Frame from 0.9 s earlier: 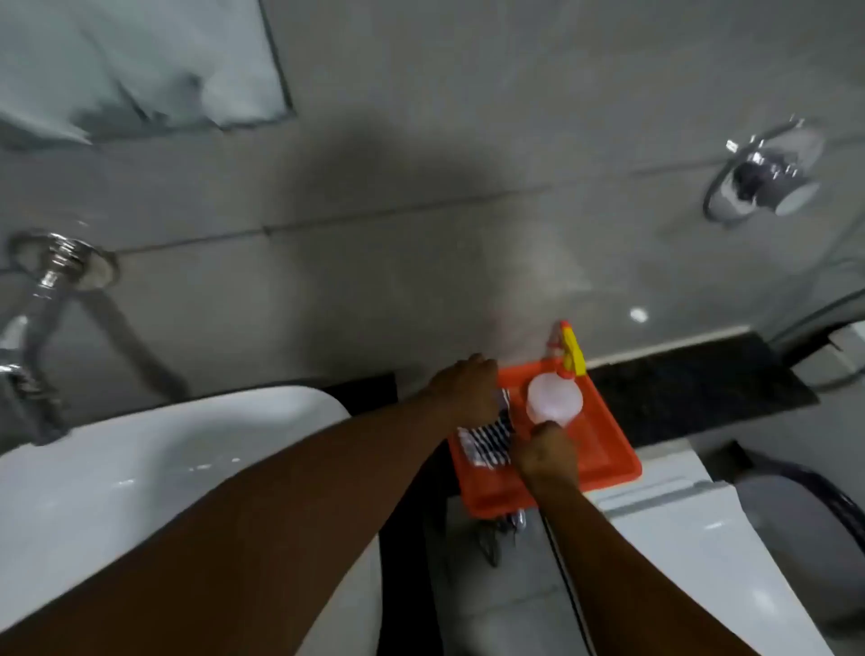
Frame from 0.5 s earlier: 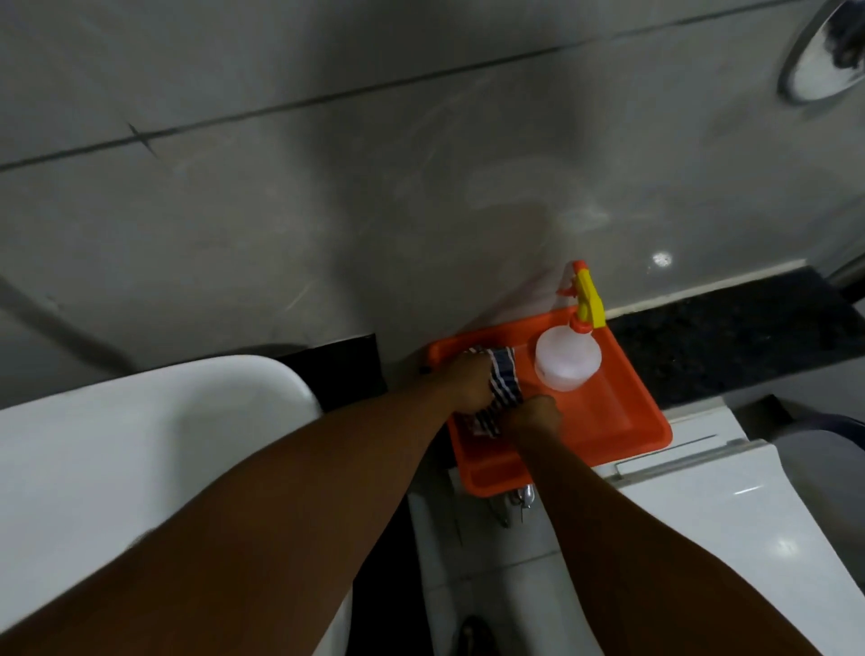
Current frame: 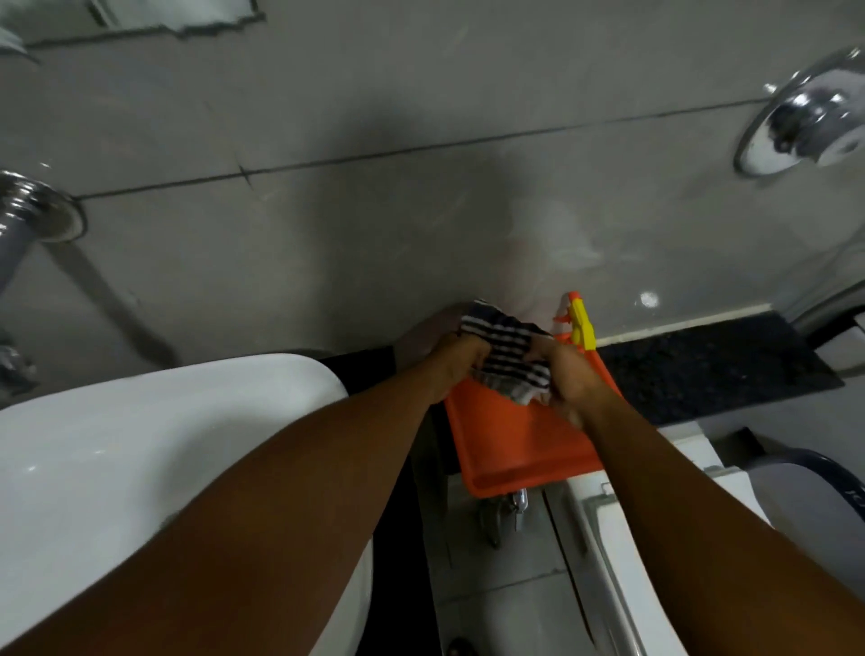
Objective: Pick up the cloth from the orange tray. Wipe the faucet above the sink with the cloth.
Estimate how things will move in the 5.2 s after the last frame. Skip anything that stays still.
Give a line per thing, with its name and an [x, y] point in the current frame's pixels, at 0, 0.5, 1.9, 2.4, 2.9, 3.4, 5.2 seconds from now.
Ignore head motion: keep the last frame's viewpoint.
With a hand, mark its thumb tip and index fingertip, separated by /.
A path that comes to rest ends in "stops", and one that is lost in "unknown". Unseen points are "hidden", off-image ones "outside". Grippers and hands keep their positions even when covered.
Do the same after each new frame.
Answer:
dark and white striped cloth: [507, 354] [303, 198] [34, 247] [25, 283] [46, 382] outside [47, 256]
left hand: [487, 359]/[499, 358] [254, 190]/[261, 183] outside/[75, 237] outside/[21, 251] outside/[96, 327] [37, 368]/outside outside/[72, 225]
right hand: [522, 359]/[506, 349] [361, 197]/[350, 193] [186, 202]/[151, 96] [200, 203]/[156, 100] [194, 196]/[169, 98] [199, 198]/[164, 102] [195, 202]/[168, 107]

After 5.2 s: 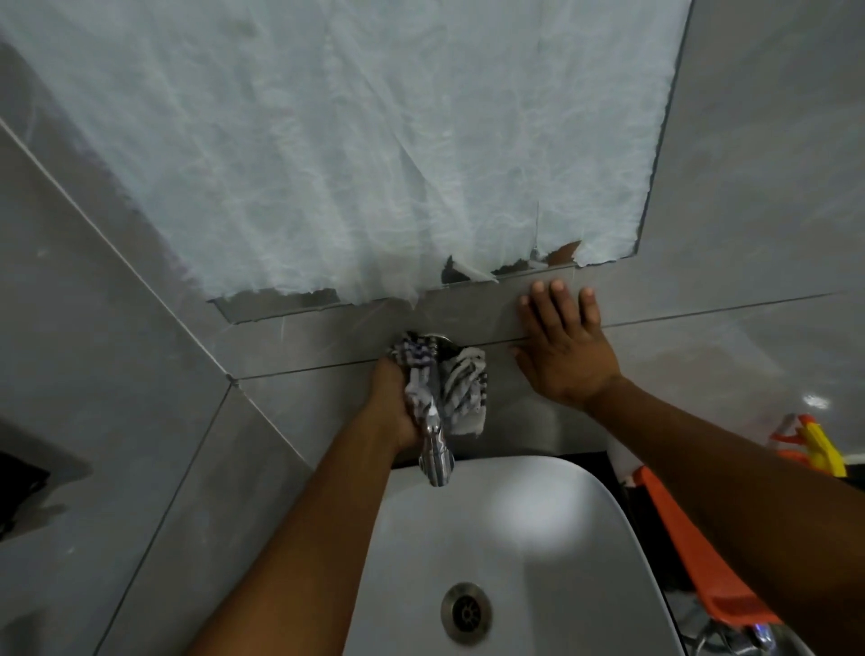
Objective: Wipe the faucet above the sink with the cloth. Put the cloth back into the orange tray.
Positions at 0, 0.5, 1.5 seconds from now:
dark and white striped cloth: [441, 384] [461, 492] [716, 534]
left hand: [411, 352]/[444, 361] [441, 463]/[452, 464] [670, 492]/[658, 477]
right hand: [516, 345]/[527, 292] [515, 351]/[530, 292] [744, 562]/[729, 538]

